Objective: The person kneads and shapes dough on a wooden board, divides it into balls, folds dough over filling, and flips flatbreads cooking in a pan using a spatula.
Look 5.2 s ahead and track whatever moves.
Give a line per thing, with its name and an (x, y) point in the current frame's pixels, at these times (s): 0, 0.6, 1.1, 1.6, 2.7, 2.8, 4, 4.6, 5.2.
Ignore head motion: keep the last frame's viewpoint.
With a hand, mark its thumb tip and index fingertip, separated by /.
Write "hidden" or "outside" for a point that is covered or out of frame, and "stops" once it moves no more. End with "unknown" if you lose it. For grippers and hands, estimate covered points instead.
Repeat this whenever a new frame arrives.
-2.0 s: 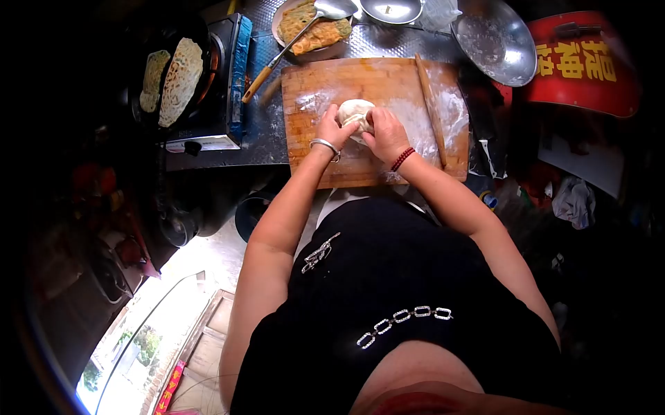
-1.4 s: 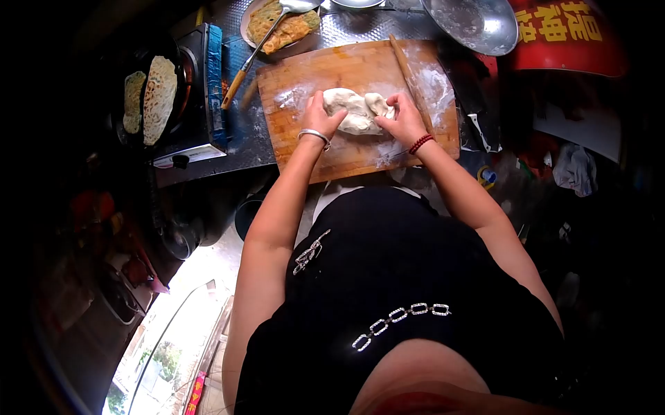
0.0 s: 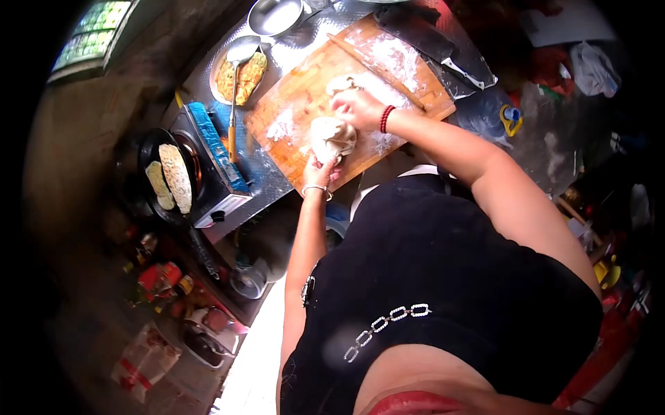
large lump of white dough: (332, 137) (335, 143) (328, 123) (326, 112) (339, 108) (344, 112) (337, 114) (333, 123) (350, 114)
small scrap of white dough: (342, 87) (350, 115) (379, 183) (457, 240) (471, 194) (475, 189) hidden hidden hidden
left hand: (335, 157)/(329, 151) (339, 170)/(332, 163) (337, 145)/(319, 114) (342, 125)/(332, 97) (324, 121)/(324, 114) (318, 127)/(314, 119) (322, 275)/(319, 274) (327, 273)/(318, 271) (285, 261)/(280, 259)
right hand: (337, 118)/(333, 109) (345, 128)/(347, 113) (373, 193)/(382, 183) (450, 246)/(459, 242) (469, 210)/(478, 205) (474, 215)/(486, 205) (330, 156)/(319, 134) (328, 162)/(319, 154) (232, 197)/(223, 192)

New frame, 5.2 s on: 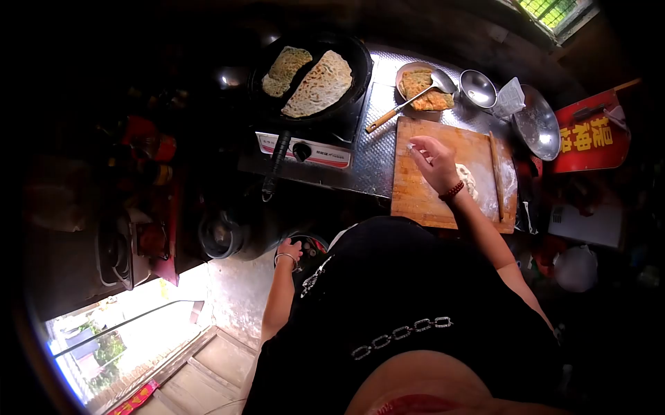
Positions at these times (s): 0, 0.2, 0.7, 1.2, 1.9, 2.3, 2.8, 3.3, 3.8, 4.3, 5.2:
left hand: (300, 242)/(290, 237) (291, 242)/(284, 237) (293, 230)/(289, 227) (300, 235)/(293, 231) (298, 258)/(291, 256) (296, 246)/(294, 247) (299, 238)/(298, 240) (299, 244)/(300, 249) (302, 165)/(301, 167) (301, 157)/(302, 162) (300, 153)/(301, 165)
right hand: (415, 151)/(414, 141) (388, 140)/(384, 130) (402, 167)/(403, 160) (373, 169)/(371, 168) (278, 160)/(281, 159) (303, 163)/(309, 163) (309, 161)/(315, 167) (334, 143)/(338, 150) (345, 157)/(349, 162) (356, 165)/(359, 168) (356, 168)/(358, 172)

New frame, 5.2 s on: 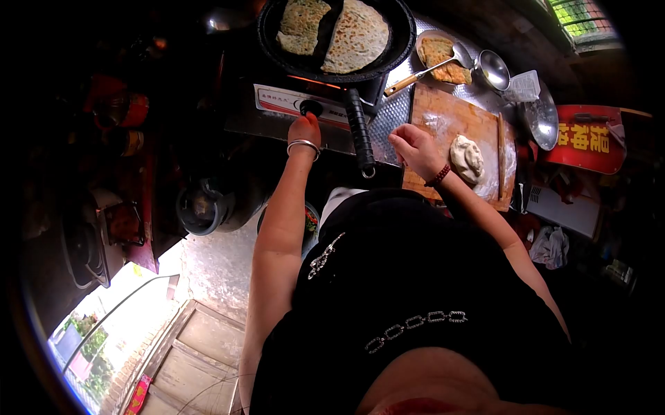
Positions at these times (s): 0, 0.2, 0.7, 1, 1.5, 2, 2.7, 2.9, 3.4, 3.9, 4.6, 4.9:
large lump of white dough: (467, 160) (467, 160) (467, 160) (468, 156) (459, 156) (477, 162) (469, 157) (468, 142) (466, 149) (469, 159) (471, 140) (461, 137)
left hand: (311, 111)/(308, 125) (311, 112)/(308, 124) (308, 116)/(304, 128) (310, 168)/(303, 174) (439, 173)/(430, 163) (484, 164)/(489, 158) (473, 167)/(475, 158) (473, 139)/(472, 130) (468, 157)/(473, 145) (471, 172)/(475, 154) (479, 143)/(476, 144) (466, 151)/(459, 153)
right hand: (392, 137)/(392, 141) (391, 138)/(392, 142) (404, 146)/(406, 146) (467, 158)/(470, 156) (466, 155)/(477, 147) (488, 160)/(493, 157) (484, 152)/(483, 153) (486, 121)/(486, 125) (480, 142)/(480, 146) (486, 154)/(484, 155) (501, 136)/(502, 133) (473, 117)/(481, 108)

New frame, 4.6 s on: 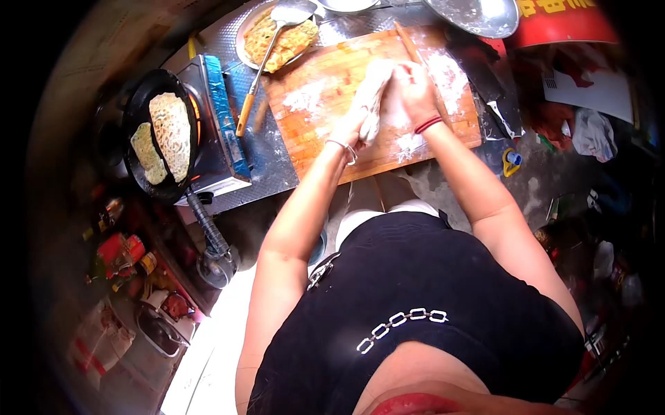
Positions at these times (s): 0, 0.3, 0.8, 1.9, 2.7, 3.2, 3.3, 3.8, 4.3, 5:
large lump of white dough: (372, 96) (360, 95) (355, 111) (347, 110) (345, 119) (334, 118) (343, 130) (349, 115) (348, 93) (334, 92)
left hand: (366, 106)/(371, 105) (373, 115)/(370, 118) (367, 125)/(363, 129) (366, 119)/(344, 93) (356, 128)/(348, 113) (355, 131)/(336, 97) (356, 144)/(349, 115) (357, 138)/(334, 102) (346, 110)/(339, 94) (323, 128)/(314, 103)
right hand: (397, 71)/(400, 63) (344, 76)/(349, 54) (344, 115)/(357, 120) (343, 67)/(343, 87) (347, 120)/(353, 115) (347, 118)/(348, 111) (357, 143)/(353, 133) (364, 119)/(358, 93) (364, 94)/(344, 68) (343, 94)/(330, 75)

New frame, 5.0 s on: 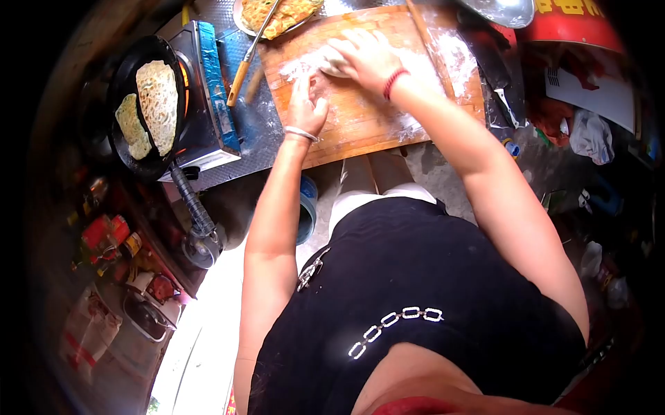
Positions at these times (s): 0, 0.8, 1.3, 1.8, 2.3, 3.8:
large lump of white dough: (341, 59) (363, 100) (359, 97) (357, 100) (360, 97) (365, 90)
left hand: (322, 99)/(314, 73) (327, 132)/(317, 120) (319, 133)/(316, 123) (380, 137)/(362, 110) (362, 119)/(339, 100) (384, 91)/(378, 81)
right hand: (347, 64)/(335, 43) (343, 132)/(333, 106) (343, 125)/(336, 91) (357, 120)/(346, 90) (365, 120)/(363, 91) (375, 69)/(376, 74)

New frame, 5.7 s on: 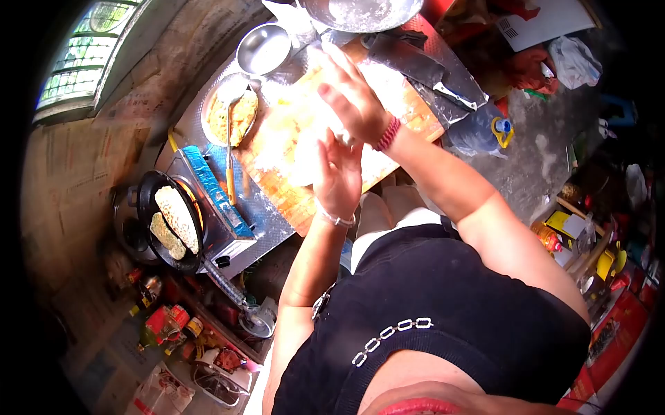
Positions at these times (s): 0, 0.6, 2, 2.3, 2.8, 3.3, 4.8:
large lump of white dough: (315, 150) hidden (315, 154) (321, 145) (328, 152) (290, 149) (257, 152)
portion of white dough: hidden hidden hidden hidden hidden (376, 136) (314, 148)
left hand: (303, 137)/(324, 110) (278, 133)/(291, 106) (327, 167)/(312, 148) (337, 148)/(318, 132) (334, 148)/(329, 139) (307, 142)/(295, 140) (316, 161)/(320, 129)
right hand: (304, 129)/(296, 97) (315, 167)/(300, 136) (309, 134)/(310, 131) (317, 133)/(322, 132) (330, 131)/(334, 130) (381, 124)/(363, 101) (300, 172)/(280, 134)

